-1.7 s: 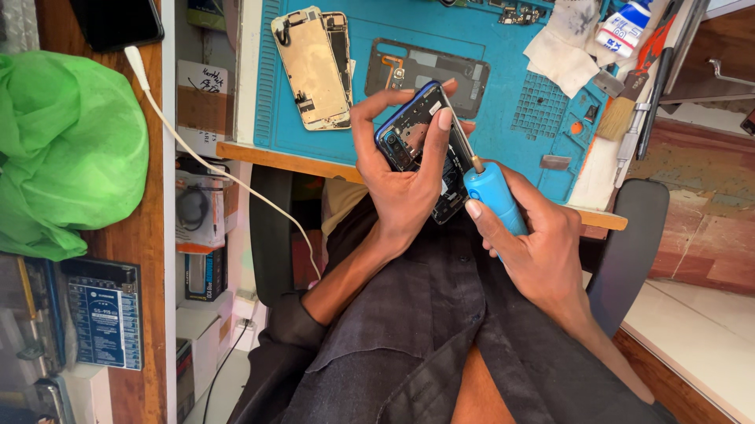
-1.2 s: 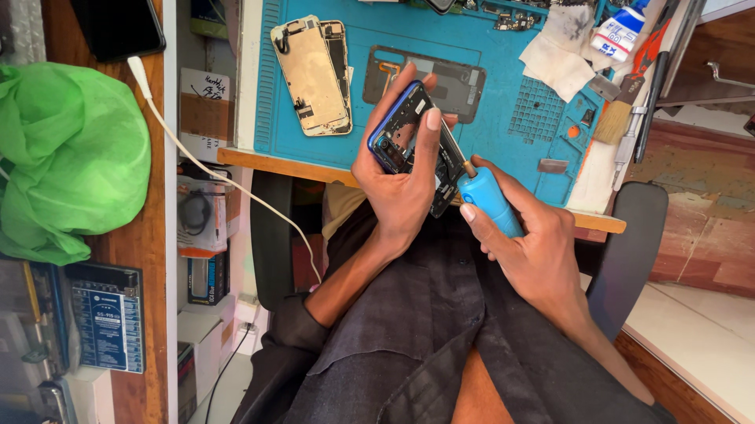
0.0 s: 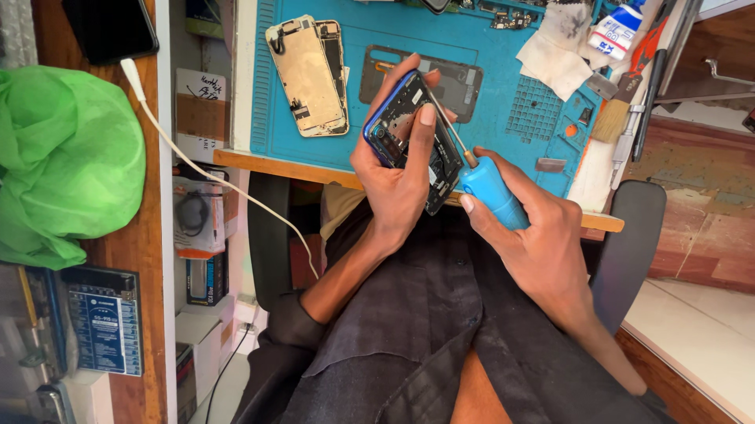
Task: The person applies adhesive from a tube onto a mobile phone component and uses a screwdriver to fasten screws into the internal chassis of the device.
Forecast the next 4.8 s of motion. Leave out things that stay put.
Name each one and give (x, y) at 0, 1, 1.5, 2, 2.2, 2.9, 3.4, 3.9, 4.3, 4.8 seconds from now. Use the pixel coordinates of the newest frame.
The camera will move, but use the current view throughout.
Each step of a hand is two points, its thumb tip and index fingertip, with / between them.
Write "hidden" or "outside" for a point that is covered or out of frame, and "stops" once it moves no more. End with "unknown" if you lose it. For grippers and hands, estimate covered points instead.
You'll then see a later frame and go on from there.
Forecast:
opened blue-edged smartphone: (413, 141) (408, 134) (404, 137) (405, 133) (408, 142) (407, 138) (403, 138) (394, 131) (388, 127) (383, 124)
blue electric rotary tool with metal shaft: (491, 193) (495, 200) (491, 194) (489, 190) (488, 188) (502, 201) (507, 208) (517, 216) (521, 217) (510, 208)
left hand: (432, 113)/(415, 71) (408, 101)/(398, 60) (406, 102)/(393, 61) (402, 103)/(388, 62) (416, 113)/(394, 69) (398, 102)/(389, 65) (389, 95)/(379, 62) (369, 89)/(362, 53) (360, 85)/(353, 50) (364, 81)/(352, 46)
right hand: (468, 200)/(484, 154) (469, 206)/(482, 163) (466, 203)/(480, 158) (462, 199)/(476, 152) (463, 199)/(478, 151) (477, 210)/(490, 164) (483, 214)/(497, 168) (493, 224)/(506, 180) (498, 227)/(510, 182) (488, 216)/(503, 168)

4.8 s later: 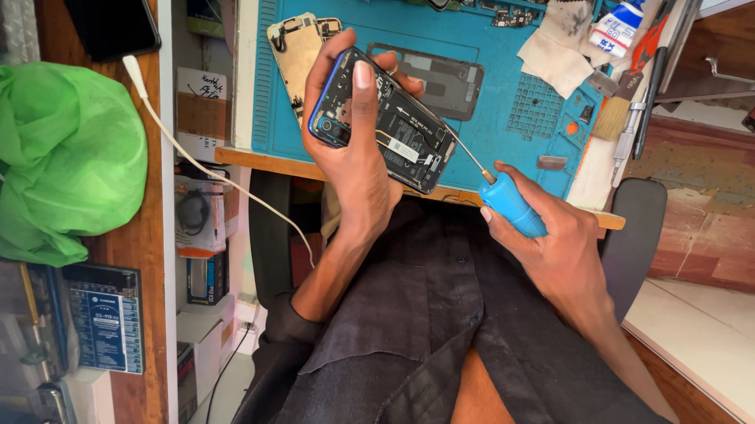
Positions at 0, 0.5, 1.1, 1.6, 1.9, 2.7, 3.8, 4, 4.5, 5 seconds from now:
opened blue-edged smartphone: (383, 121) (388, 125) (386, 117) (398, 128) (403, 134) (372, 116) (438, 154) (432, 142) (391, 137) (468, 172)
blue electric rotary tool with metal shaft: (511, 206) (502, 198) (497, 187) (488, 181) (486, 178) (518, 210) (510, 200) (500, 203) (502, 207) (609, 168)
left hand: (365, 77)/(352, 42) (368, 75)/(361, 43) (362, 72)/(359, 37) (383, 81)/(381, 43) (388, 85)/(388, 52) (333, 62)/(332, 29) (471, 121)/(481, 102) (467, 109)/(477, 106) (379, 80)/(389, 77) (505, 167)/(515, 139)
right hand: (489, 214)/(504, 165) (478, 206)/(494, 156) (476, 195)/(491, 142) (462, 188)/(483, 133) (462, 188)/(483, 130) (495, 216)/(512, 167) (497, 204)/(493, 163) (484, 207)/(483, 168) (485, 222)/(503, 176) (567, 164)/(603, 129)

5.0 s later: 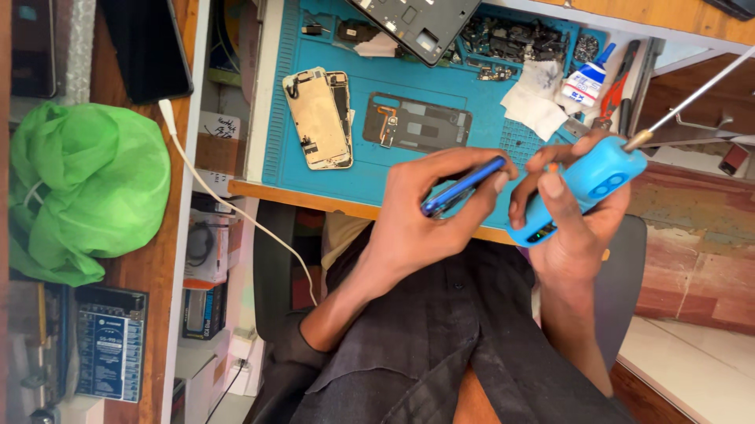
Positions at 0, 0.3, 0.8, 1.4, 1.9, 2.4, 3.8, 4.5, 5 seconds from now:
opened blue-edged smartphone: (462, 188) (464, 184) (459, 179) (483, 229) (395, 123) (356, 121) (346, 174) (372, 171) (381, 170)
blue electric rotary tool with metal shaft: (584, 186) (576, 190) (630, 191) (704, 207) (505, 230) (495, 253) (480, 260) (517, 213) (517, 180)
left hand: (493, 184)/(501, 160) (497, 181)/(500, 163) (506, 176)/(505, 152) (492, 270)/(502, 198) (454, 171)/(428, 86) (438, 154)/(391, 81) (450, 145)/(387, 108) (473, 161)/(459, 112) (464, 163)/(463, 127)
right hand: (548, 183)/(576, 154) (520, 178)/(567, 166) (600, 179)/(636, 181) outside/(732, 188) (492, 232)/(506, 162) (478, 258)/(474, 196) (469, 255)/(452, 198) (505, 199)/(509, 161) (483, 164)/(515, 136)

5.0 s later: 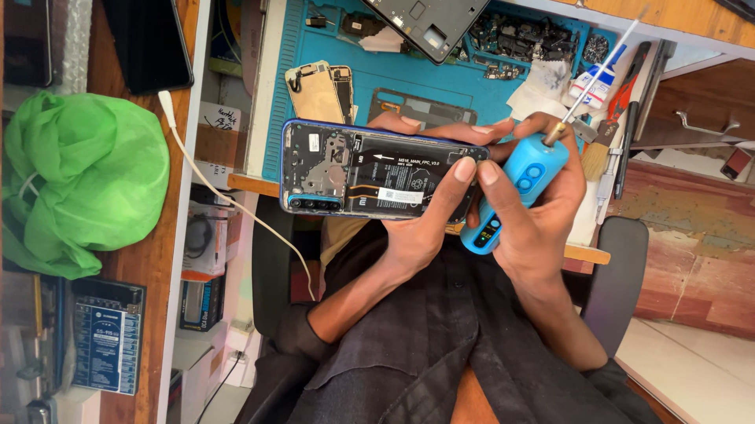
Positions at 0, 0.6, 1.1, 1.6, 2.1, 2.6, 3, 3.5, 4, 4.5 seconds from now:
opened blue-edged smartphone: (383, 172) (387, 188) (350, 169) (360, 177) (353, 184) (359, 185) (363, 187) (366, 191) (355, 185) (346, 178)
blue electric rotary tool with metal shaft: (521, 185) (531, 183) (484, 238) (480, 248) (487, 265) (492, 265) (494, 264) (491, 264) (479, 259) (483, 262)
left hand: (468, 167)/(467, 130) (477, 165)/(487, 135) (429, 146)/(419, 95) (460, 149)/(437, 86) (445, 145)/(415, 100) (433, 142)/(391, 131) (409, 162)/(395, 136) (414, 180)/(399, 142) (401, 170)/(385, 135) (380, 158)/(370, 127)
right hand: (487, 168)/(520, 140) (483, 166)/(526, 140) (463, 233)/(457, 168) (457, 238)/(453, 170) (464, 259)/(450, 197) (476, 257)/(454, 196) (480, 255)/(451, 198) (474, 254)/(449, 197) (457, 251)/(447, 183) (458, 260)/(453, 193)

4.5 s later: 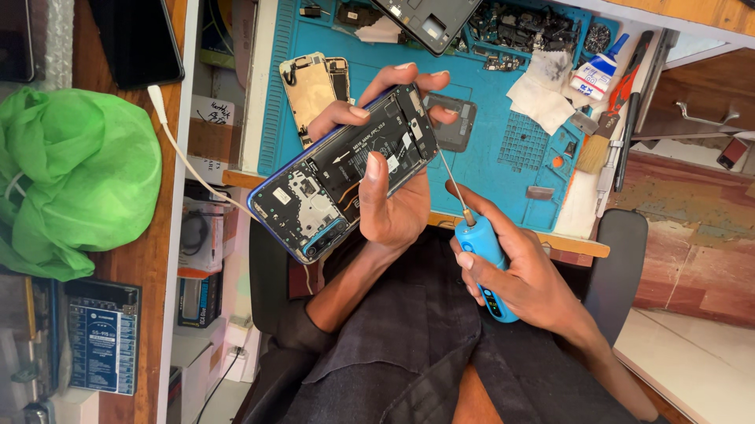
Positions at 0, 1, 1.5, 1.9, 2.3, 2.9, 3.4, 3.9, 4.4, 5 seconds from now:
opened blue-edged smartphone: (344, 173) (352, 174) (358, 173) (364, 172) (357, 171) (348, 172) (344, 169) (352, 171) (347, 169) (358, 170)
blue electric rotary tool with metal shaft: (484, 258) (487, 257) (481, 240) (476, 231) (477, 241) (478, 252) (470, 247) (471, 241) (476, 250) (474, 229)
left hand: (380, 153)/(369, 121) (382, 154)/(380, 123) (392, 153)/(398, 134) (397, 153)/(403, 135) (393, 152)/(398, 133) (385, 150)/(386, 125) (375, 145)/(379, 124) (385, 149)/(390, 128) (380, 148)/(382, 124) (394, 149)/(402, 131)
right hand: (458, 256)/(453, 187) (462, 258)/(453, 189) (455, 233)/(453, 168) (450, 226)/(452, 163) (450, 236)/(451, 172) (452, 248)/(446, 184) (445, 243)/(438, 178) (447, 235)/(442, 173) (450, 246)/(444, 184) (449, 223)/(450, 162)

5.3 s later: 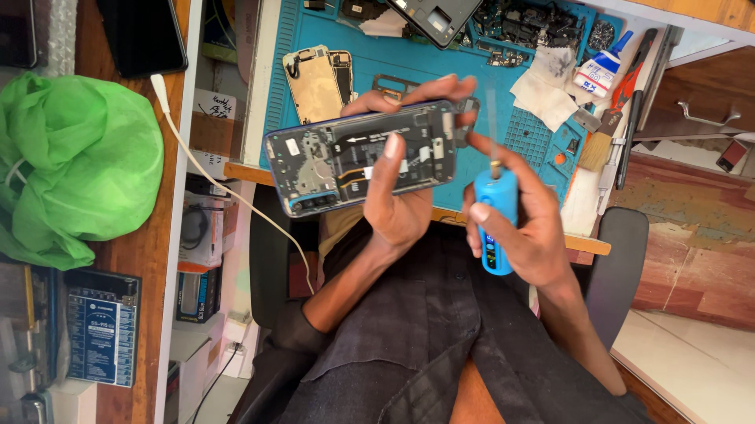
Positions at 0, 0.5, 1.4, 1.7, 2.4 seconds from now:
opened blue-edged smartphone: (361, 159) (336, 139) (405, 100) (410, 96) (405, 100)
blue electric rotary tool with metal shaft: (497, 214) (490, 147) (517, 156) (526, 182) (478, 213)
left hand: (394, 137)/(402, 120) (362, 126)/(326, 103) (414, 128)/(340, 85) (428, 125)/(376, 74) (455, 128)/(470, 121)
right hand: (475, 205)/(477, 140) (461, 155)/(484, 118) (488, 154)/(509, 124) (500, 158)/(506, 138) (463, 192)/(454, 176)

